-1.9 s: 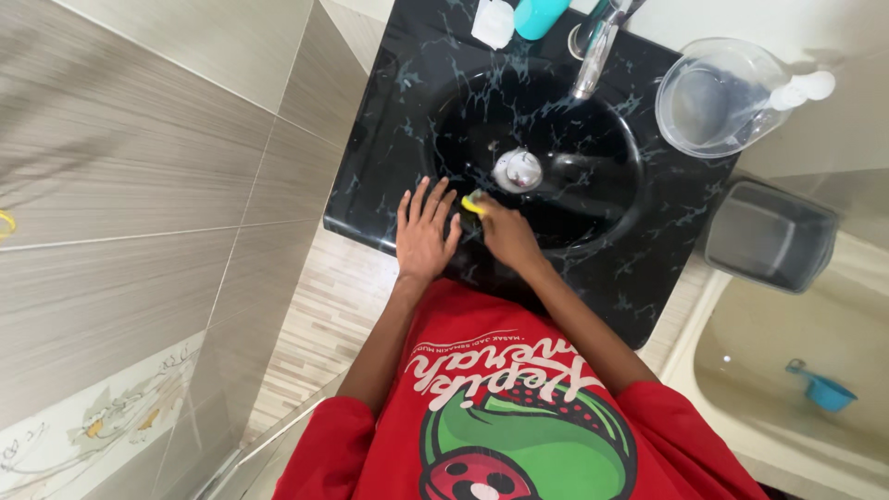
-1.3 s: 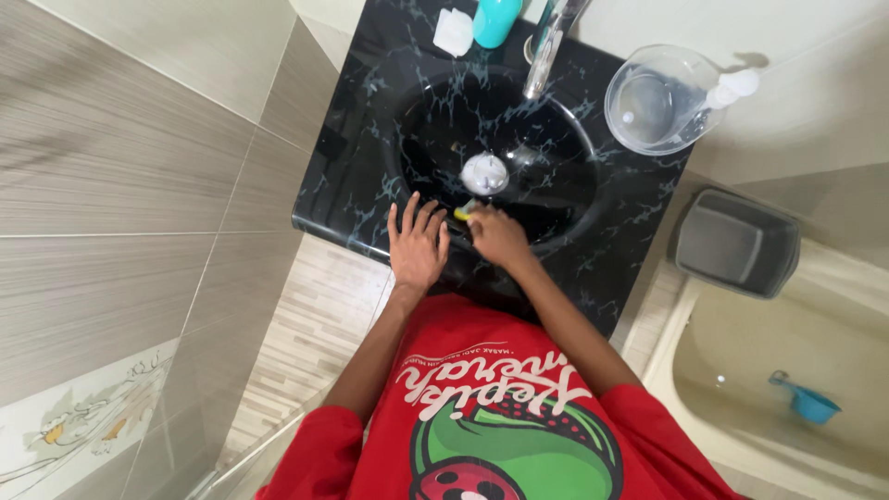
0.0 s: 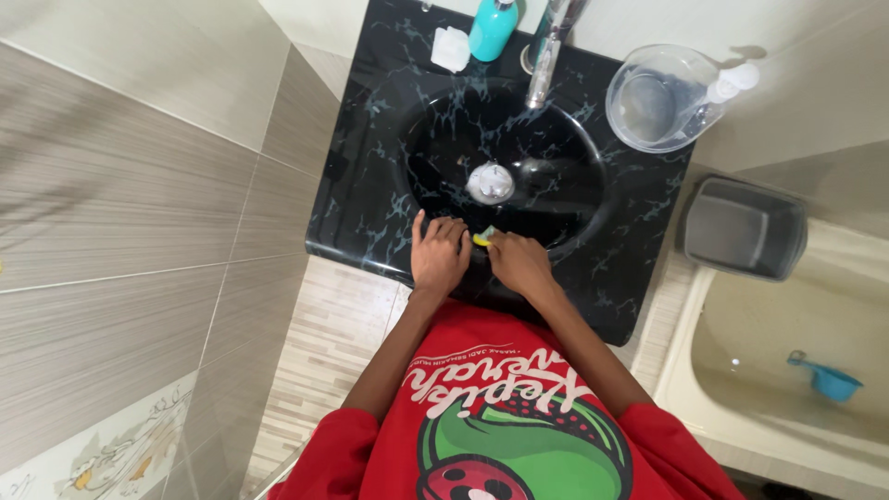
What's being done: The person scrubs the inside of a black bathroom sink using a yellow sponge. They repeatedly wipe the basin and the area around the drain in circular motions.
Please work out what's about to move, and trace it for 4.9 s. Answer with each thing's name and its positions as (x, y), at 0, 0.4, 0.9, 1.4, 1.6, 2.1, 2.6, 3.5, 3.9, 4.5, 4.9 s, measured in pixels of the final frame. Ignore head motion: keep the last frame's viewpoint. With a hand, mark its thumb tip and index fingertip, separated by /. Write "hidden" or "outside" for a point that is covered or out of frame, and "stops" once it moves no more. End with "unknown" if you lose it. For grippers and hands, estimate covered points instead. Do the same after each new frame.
yellow sponge: (485, 237) (531, 244) (622, 180) (741, 125) (749, 123) (751, 121) (734, 129) (559, 210) (526, 237) (514, 220) (468, 222)
left hand: (466, 234)/(464, 227) (468, 233)/(465, 226) (542, 228)/(539, 224) (721, 137)/(748, 92) (730, 113)/(743, 104) (732, 106)/(741, 106) (719, 136)/(739, 99) (511, 223)/(505, 218) (486, 223)/(484, 213) (455, 210)/(454, 203) (456, 208)/(453, 202)
right hand: (495, 246)/(495, 244) (536, 260)/(535, 245) (627, 182)/(631, 170) (743, 135)/(750, 118) (754, 137)/(764, 112) (748, 133)/(759, 112) (737, 135)/(743, 121) (573, 214)/(556, 206) (539, 247)/(527, 225) (515, 229)/(520, 208) (467, 231)/(468, 211)

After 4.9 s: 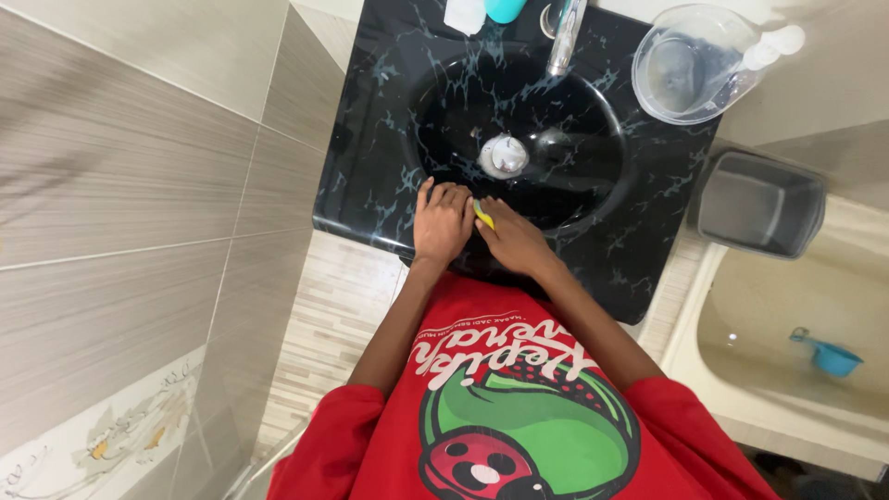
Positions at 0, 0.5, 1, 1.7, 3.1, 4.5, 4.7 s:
yellow sponge: (482, 214) (500, 197) (513, 182) (488, 200) (505, 212) (500, 199) (469, 204)
right hand: (482, 224)/(482, 202) (496, 203)/(508, 184) (507, 184)/(526, 164) (485, 206)/(496, 188) (507, 218)/(515, 203) (500, 205)/(509, 190) (468, 209)/(472, 191)

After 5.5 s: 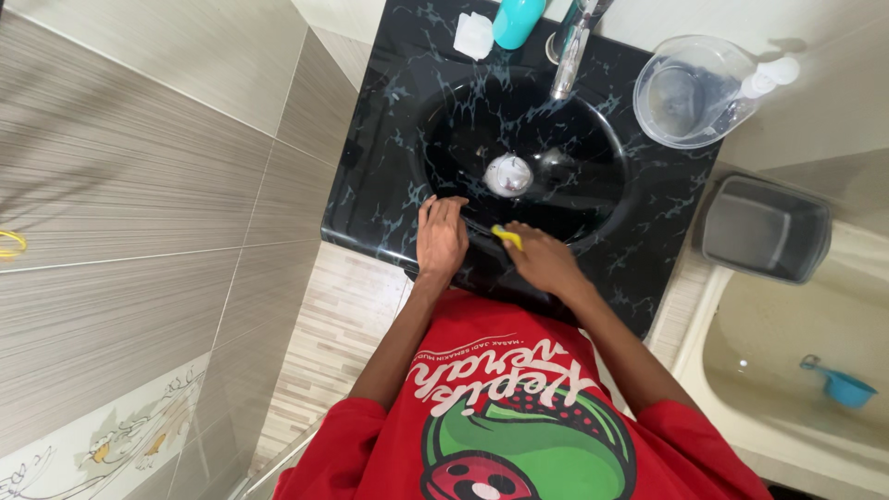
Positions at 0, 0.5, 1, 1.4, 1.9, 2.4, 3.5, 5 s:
yellow sponge: (507, 236) (459, 203) (506, 236) (450, 171) (472, 226) (464, 198) (485, 212) (464, 198)
left hand: (457, 218)/(463, 203) (450, 212)/(447, 184) (441, 208)/(432, 180) (437, 205)/(427, 177) (434, 206)/(427, 178) (437, 205)/(429, 178) stops
right hand: (509, 241)/(511, 223) (456, 207)/(457, 184) (509, 245)/(506, 224) (448, 183)/(455, 156) (474, 235)/(469, 216) (473, 207)/(466, 192) (482, 216)/(478, 205) (472, 208)/(468, 197)

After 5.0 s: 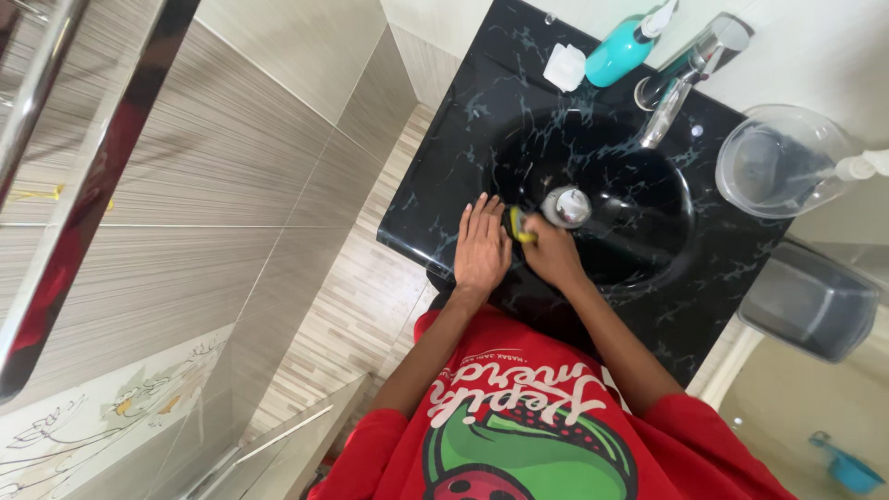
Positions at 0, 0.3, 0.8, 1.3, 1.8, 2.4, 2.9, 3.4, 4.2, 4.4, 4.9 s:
yellow sponge: (521, 226) (513, 217) (507, 178) (602, 244) (558, 258) (527, 250) (537, 243) (599, 282) (594, 262) (629, 266) (599, 274)
left hand: (502, 229)/(498, 202) (498, 227)/(497, 201) (495, 227)/(496, 197) (492, 229)/(496, 203) (501, 225)/(499, 207) (500, 225)/(497, 203) (500, 225)/(497, 207) (599, 277)/(590, 265) (614, 262)/(582, 250) (647, 263)/(621, 252) (610, 270)/(588, 260)
right hand: (527, 238)/(525, 226) (513, 237)/(514, 213) (501, 201)/(510, 181) (605, 261)/(598, 247) (574, 271)/(563, 257) (542, 265)/(526, 250) (547, 258)/(536, 246) (601, 291)/(601, 279) (649, 301)/(654, 281) (655, 301)/(665, 281) (659, 301)/(665, 284)

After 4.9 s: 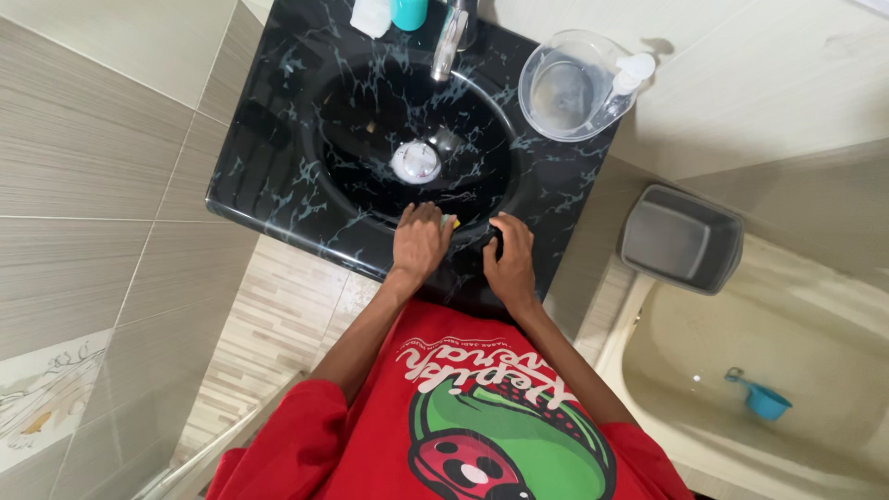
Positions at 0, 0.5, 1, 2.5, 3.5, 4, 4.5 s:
yellow sponge: (449, 222) (486, 207) (489, 218) (399, 209) (494, 220) (466, 223) (439, 226)
left hand: (455, 216)/(439, 210) (491, 206)/(474, 212) (495, 221)/(474, 201) (406, 206)/(389, 194) (498, 213)/(484, 197) (395, 187)/(377, 186) (440, 235)/(424, 239)

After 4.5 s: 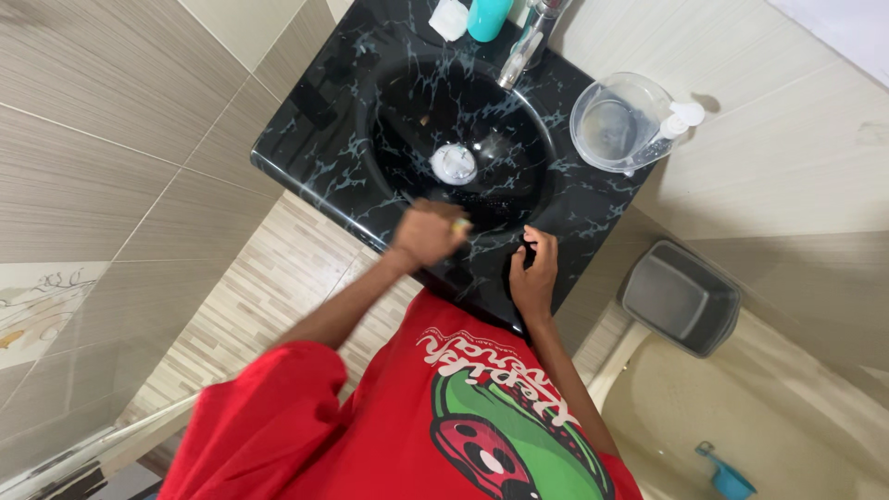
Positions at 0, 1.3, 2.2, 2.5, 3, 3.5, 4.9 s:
yellow sponge: (460, 225) (381, 173) (388, 172) (445, 219) (414, 205) (493, 230) (507, 223)
left hand: (460, 234)/(441, 235) (374, 172)/(378, 145) (370, 169)/(375, 145) (373, 167)/(379, 149) (377, 169)/(381, 156) stops
right hand: (523, 248)/(527, 228) (378, 189)/(391, 161) (387, 173)/(399, 157) (443, 218)/(451, 204) (411, 201)/(424, 196) (441, 204)/(462, 192) (450, 200)/(475, 185)

